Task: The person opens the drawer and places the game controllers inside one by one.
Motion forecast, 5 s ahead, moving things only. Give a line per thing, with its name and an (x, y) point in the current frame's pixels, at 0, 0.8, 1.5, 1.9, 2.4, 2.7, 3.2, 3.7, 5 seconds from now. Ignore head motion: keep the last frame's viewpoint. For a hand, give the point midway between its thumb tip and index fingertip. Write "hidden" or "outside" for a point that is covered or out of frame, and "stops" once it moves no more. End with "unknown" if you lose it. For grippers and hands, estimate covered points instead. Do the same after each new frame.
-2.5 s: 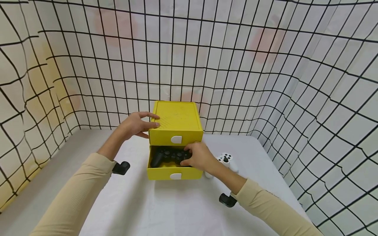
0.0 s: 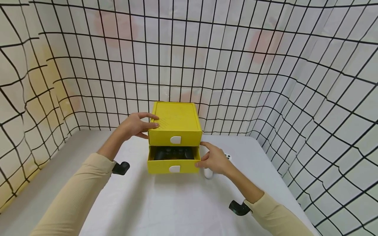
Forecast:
yellow drawer with white handle: (174, 165) (174, 158) (173, 153) stops
yellow drawer with white handle: hidden (173, 165) (173, 165) (173, 165) (173, 165) (173, 165) (173, 165) (172, 165) (172, 180)
right hand: (200, 153) (198, 148) (196, 145) (196, 144) (197, 145) (199, 158) (183, 165) (179, 166) (181, 184)

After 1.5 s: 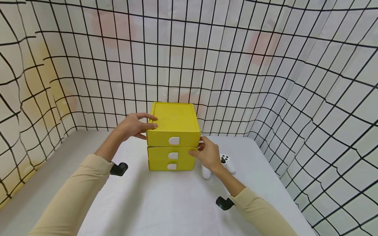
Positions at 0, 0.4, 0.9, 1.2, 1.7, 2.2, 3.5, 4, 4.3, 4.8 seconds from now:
yellow drawer with white handle: (171, 166) (171, 166) (171, 166) (171, 166) (171, 166) (170, 166) (170, 181) (171, 188) stops
right hand: (195, 146) (195, 145) (196, 146) (198, 158) (181, 166) (177, 167) (180, 185) (180, 195) (178, 193) (190, 173)

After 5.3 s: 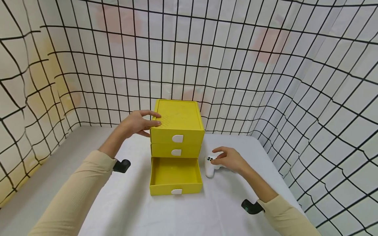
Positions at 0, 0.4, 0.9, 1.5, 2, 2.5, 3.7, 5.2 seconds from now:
white game controller: (217, 163) (217, 163) (221, 162) (221, 161) (219, 162) (218, 164) (222, 161) (195, 161)
right hand: (214, 157) (223, 155) (227, 157) (226, 157) (226, 159) (224, 163) (227, 161) (201, 161)

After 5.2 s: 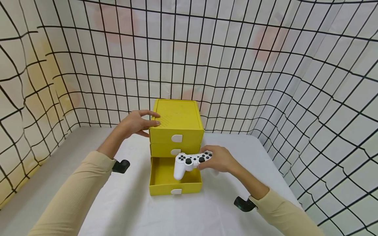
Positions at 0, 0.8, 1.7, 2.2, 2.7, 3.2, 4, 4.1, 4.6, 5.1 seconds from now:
white game controller: (194, 161) (181, 166) (176, 168) (175, 169) (176, 169) stops
yellow drawer with white handle: (176, 185) (176, 185) (176, 185) (176, 185) (176, 185) (176, 185) (175, 186) (175, 186) (175, 186) (173, 177)
right hand: (201, 161) (189, 166) (183, 169) (184, 171) (185, 170) (186, 168) (198, 175) (199, 176) (199, 175) (196, 168)

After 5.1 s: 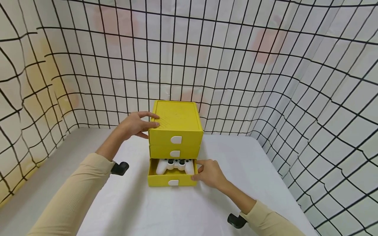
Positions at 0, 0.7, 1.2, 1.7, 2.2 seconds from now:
yellow drawer with white handle: (172, 179) (174, 170) (173, 167) stops
right hand: (196, 170) (196, 163) (196, 159) stops

